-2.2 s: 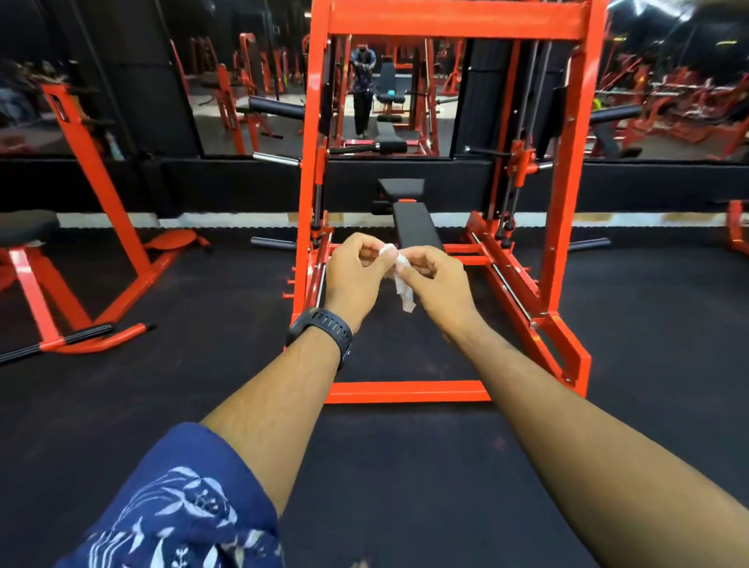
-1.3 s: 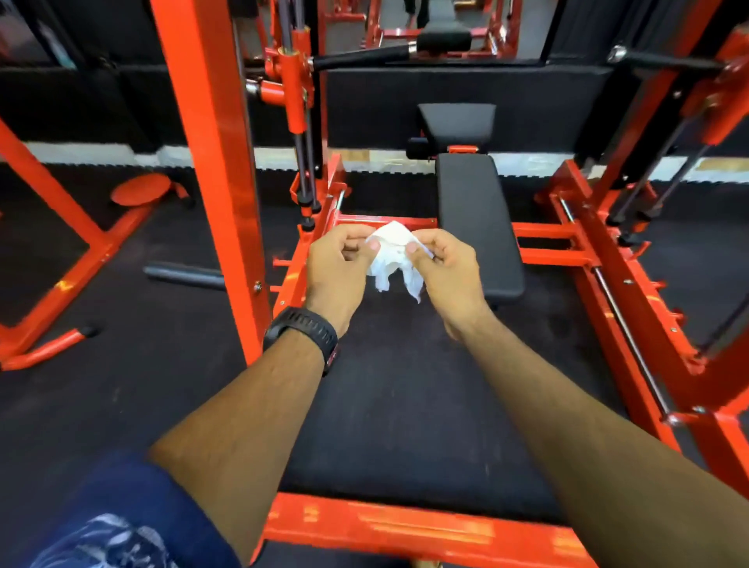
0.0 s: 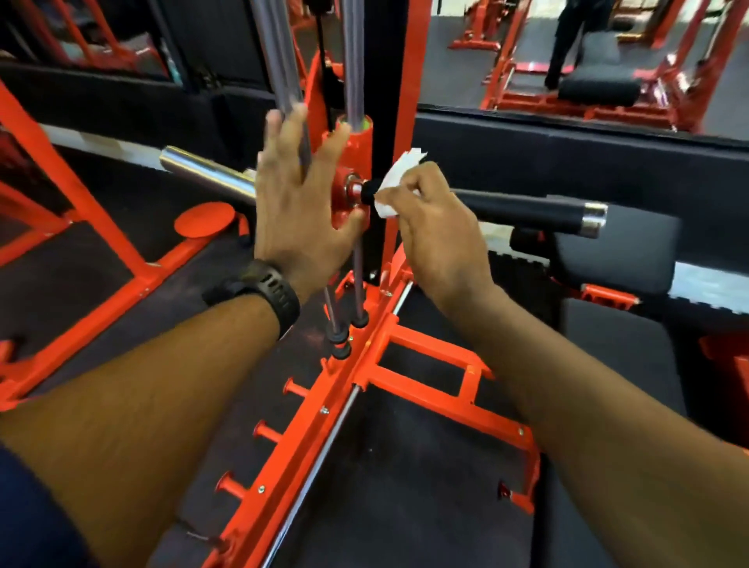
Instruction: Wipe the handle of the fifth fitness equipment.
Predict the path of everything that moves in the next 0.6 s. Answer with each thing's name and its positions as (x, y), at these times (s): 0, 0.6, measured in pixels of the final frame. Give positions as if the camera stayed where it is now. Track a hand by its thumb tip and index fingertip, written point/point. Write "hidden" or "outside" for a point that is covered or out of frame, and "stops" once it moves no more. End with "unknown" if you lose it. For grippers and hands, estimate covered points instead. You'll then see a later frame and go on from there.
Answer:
left hand: (360, 212)/(342, 131) (340, 212)/(339, 142)
right hand: (393, 207)/(383, 206) (412, 203)/(398, 174)

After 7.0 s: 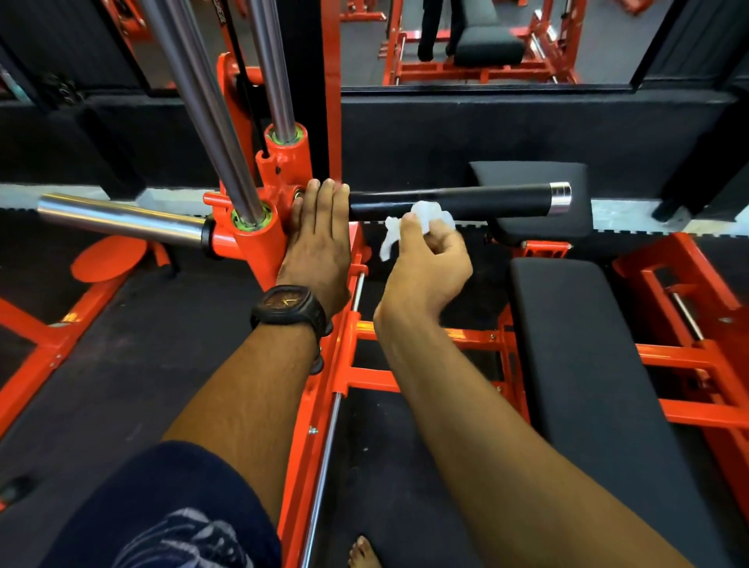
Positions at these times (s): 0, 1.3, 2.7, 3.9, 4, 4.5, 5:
white cleaning wipe: (419, 223) hidden (430, 178) (537, 170) (503, 176) (466, 171) (430, 166)
left hand: (332, 258)/(331, 184) (337, 276)/(336, 185) (339, 280)/(333, 188) (338, 267)/(333, 185) (338, 267)/(332, 184) (335, 273)/(335, 189) (342, 265)/(332, 187)
right hand: (412, 218)/(415, 220) (377, 199)/(364, 179) (454, 224)/(447, 191) (546, 214)/(539, 180) (523, 217)/(514, 188) (453, 203)/(443, 185) (447, 195)/(434, 180)

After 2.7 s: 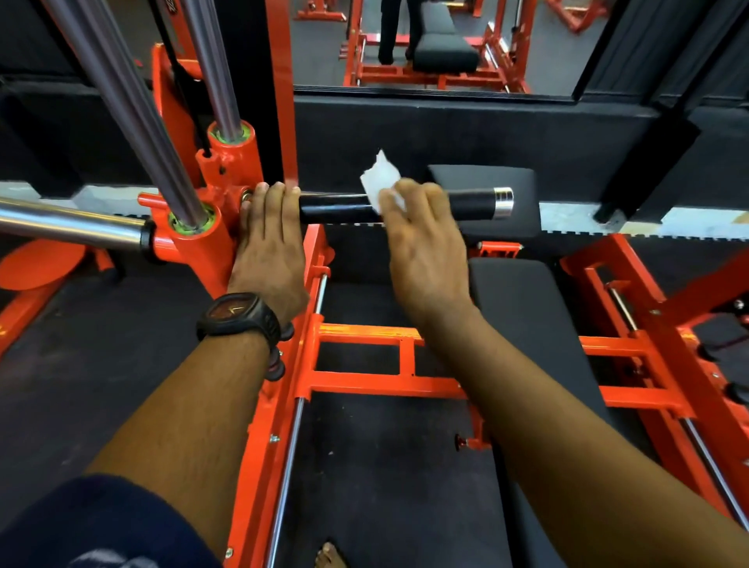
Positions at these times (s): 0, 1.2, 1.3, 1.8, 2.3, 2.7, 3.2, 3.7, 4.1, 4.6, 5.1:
white cleaning wipe: (382, 182) (482, 175) (451, 181) (416, 175) (382, 170) (368, 225) (413, 224) (450, 197) (437, 173) (442, 176) (404, 178)
right hand: (406, 228)/(399, 195) (492, 218)/(485, 185) (470, 221)/(462, 192) (405, 207)/(394, 189) (399, 199)/(386, 184) (366, 228)/(356, 227) (403, 218)/(415, 217) (447, 205)/(461, 192) (459, 217)/(444, 194) (470, 216)/(460, 195) (418, 210)/(407, 180)

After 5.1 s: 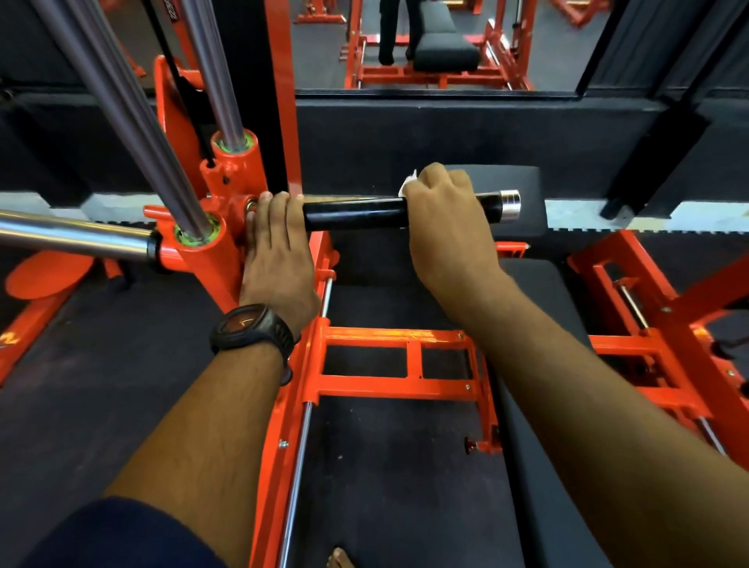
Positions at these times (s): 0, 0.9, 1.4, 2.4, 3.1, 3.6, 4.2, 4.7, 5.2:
white cleaning wipe: (408, 183) (364, 211) (456, 178) (380, 189) (422, 257) (572, 346) outside outside outside
left hand: (304, 289)/(289, 198) (302, 280)/(287, 193) (303, 280)/(287, 192) (307, 278)/(289, 192) (343, 278)/(295, 199) (567, 346)/(561, 315) outside outside outside
right hand: (424, 215)/(412, 184) (376, 249)/(363, 216) (463, 217)/(454, 182) (392, 220)/(385, 181) (440, 286)/(420, 261) (599, 343)/(584, 347) outside outside outside

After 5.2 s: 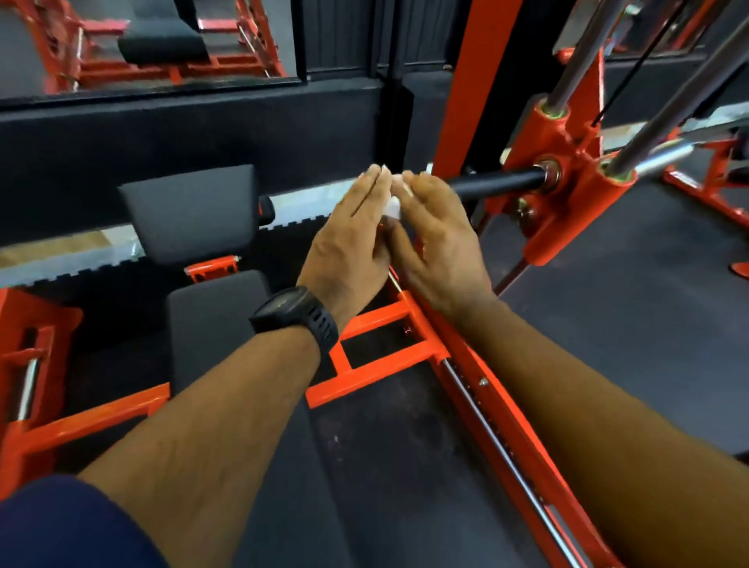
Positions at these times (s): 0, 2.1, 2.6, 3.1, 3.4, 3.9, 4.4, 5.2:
white cleaning wipe: (392, 207) hidden (483, 173) (516, 158) (520, 155) (503, 179) (486, 204) (400, 158)

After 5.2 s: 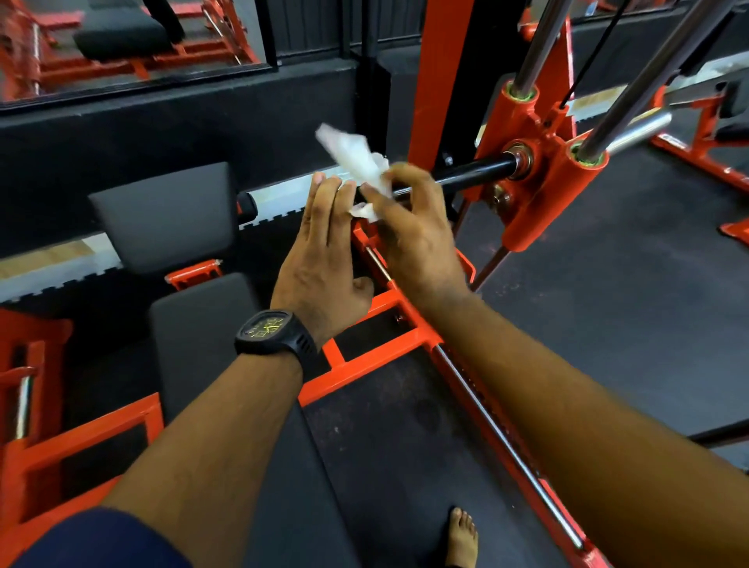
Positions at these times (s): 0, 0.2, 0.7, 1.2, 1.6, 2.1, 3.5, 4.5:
white cleaning wipe: (358, 162) (356, 194) (404, 163) (440, 155) (466, 149) (420, 181) (461, 198) (367, 191)
left hand: (358, 279)/(342, 188) (358, 279)/(340, 188) (360, 278)/(341, 186) (361, 274)/(340, 187) (355, 274)/(340, 188) (356, 276)/(343, 189) (358, 275)/(347, 190) (367, 267)/(347, 194)
right hand: (379, 210)/(376, 184) (376, 206)/(358, 184) (423, 173)/(402, 137) (436, 179)/(400, 163) (491, 177)/(483, 171) (434, 181)/(419, 160) (446, 204)/(438, 204) (375, 231)/(367, 199)

